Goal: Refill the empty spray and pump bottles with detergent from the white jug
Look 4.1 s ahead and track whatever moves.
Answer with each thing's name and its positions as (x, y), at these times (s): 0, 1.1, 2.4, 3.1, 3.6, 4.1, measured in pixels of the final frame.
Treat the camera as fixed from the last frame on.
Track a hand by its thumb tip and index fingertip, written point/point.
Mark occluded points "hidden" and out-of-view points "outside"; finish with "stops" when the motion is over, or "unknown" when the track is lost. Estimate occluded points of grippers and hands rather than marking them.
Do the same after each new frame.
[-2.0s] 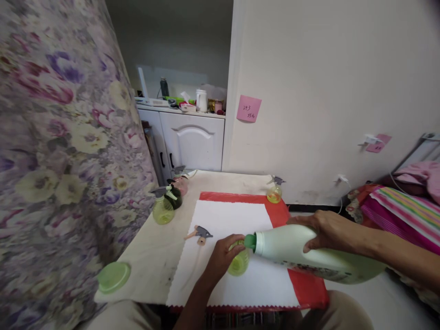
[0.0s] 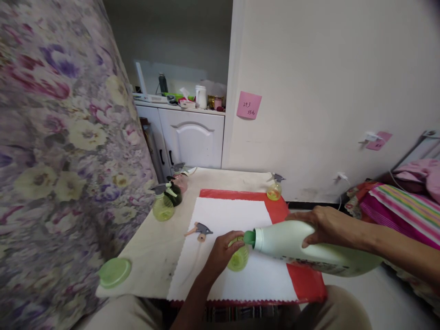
white detergent jug: (311, 248) (311, 249) (309, 253) (292, 226) (255, 205) (256, 206)
right hand: (304, 243)/(288, 222) (303, 242)/(286, 222) (301, 247)/(287, 225) (300, 217)/(297, 201) (266, 204)/(270, 194) (271, 212)/(279, 198)

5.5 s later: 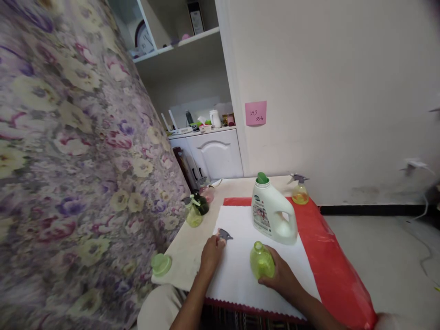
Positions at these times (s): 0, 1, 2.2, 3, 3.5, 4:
yellow-green spray bottle: (262, 262) (261, 260) (262, 262) (265, 267) (264, 270) (265, 272)
grey and pink trigger spray head: (223, 237) (205, 210) (252, 234) (251, 234) (252, 236) (253, 239)
left hand: (222, 242)/(221, 243) (213, 221)/(210, 214) (259, 245)/(257, 237) stops
right hand: (260, 281)/(262, 246) (260, 281)/(261, 245) (260, 280)/(260, 243) (262, 285)/(263, 247) (263, 288)/(262, 250) (263, 289)/(261, 250)

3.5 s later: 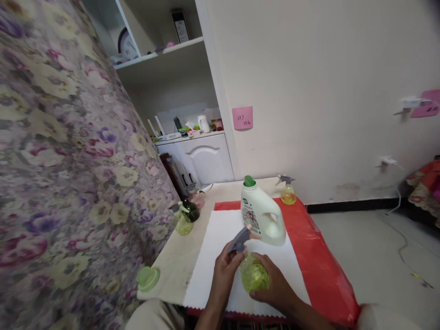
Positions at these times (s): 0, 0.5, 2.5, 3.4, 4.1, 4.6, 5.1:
grey and pink trigger spray head: (240, 241) (241, 244) (236, 244) (233, 239) (234, 242) (234, 241) (231, 238)

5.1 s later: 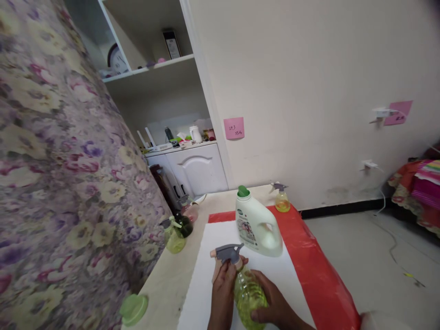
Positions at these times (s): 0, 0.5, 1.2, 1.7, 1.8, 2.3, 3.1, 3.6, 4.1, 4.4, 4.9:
yellow-green spray bottle: (250, 298) (251, 301) (250, 302) (250, 299) (250, 298) (251, 301) (251, 298) (251, 298) (251, 295) (253, 296) (256, 284)
grey and pink trigger spray head: (228, 254) (228, 253) (229, 250) (232, 251) (232, 251) (233, 253) (232, 253) (233, 253) (234, 253) (238, 257) (247, 256)
left hand: (235, 263)/(240, 257) (237, 262)/(241, 257) (235, 261)/(241, 255) (238, 263)/(240, 258) (237, 265)/(239, 257) (238, 268)/(238, 253) (239, 265)/(238, 258) (241, 264)/(241, 255) (242, 265)/(240, 252) (245, 266)/(244, 250) (254, 271)/(246, 255)
right hand: (255, 322)/(245, 273) (258, 323)/(244, 276) (258, 318)/(246, 282) (259, 319)/(246, 278) (259, 321)/(247, 277) (262, 323)/(247, 277) (260, 323)/(247, 274) (258, 321)/(247, 273) (258, 325)/(248, 273) outside/(248, 272) (251, 305)/(255, 266)

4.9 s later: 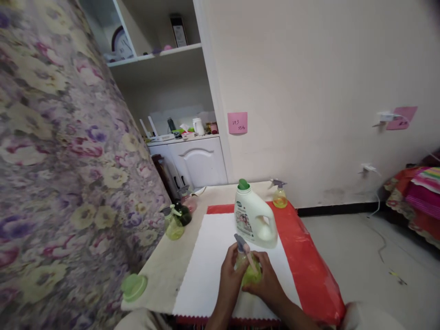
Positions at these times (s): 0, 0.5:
yellow-green spray bottle: (250, 270) (251, 279)
left hand: (249, 258)/(242, 244) (254, 264)/(257, 248)
right hand: (244, 290)/(250, 255) (257, 299)/(247, 253)

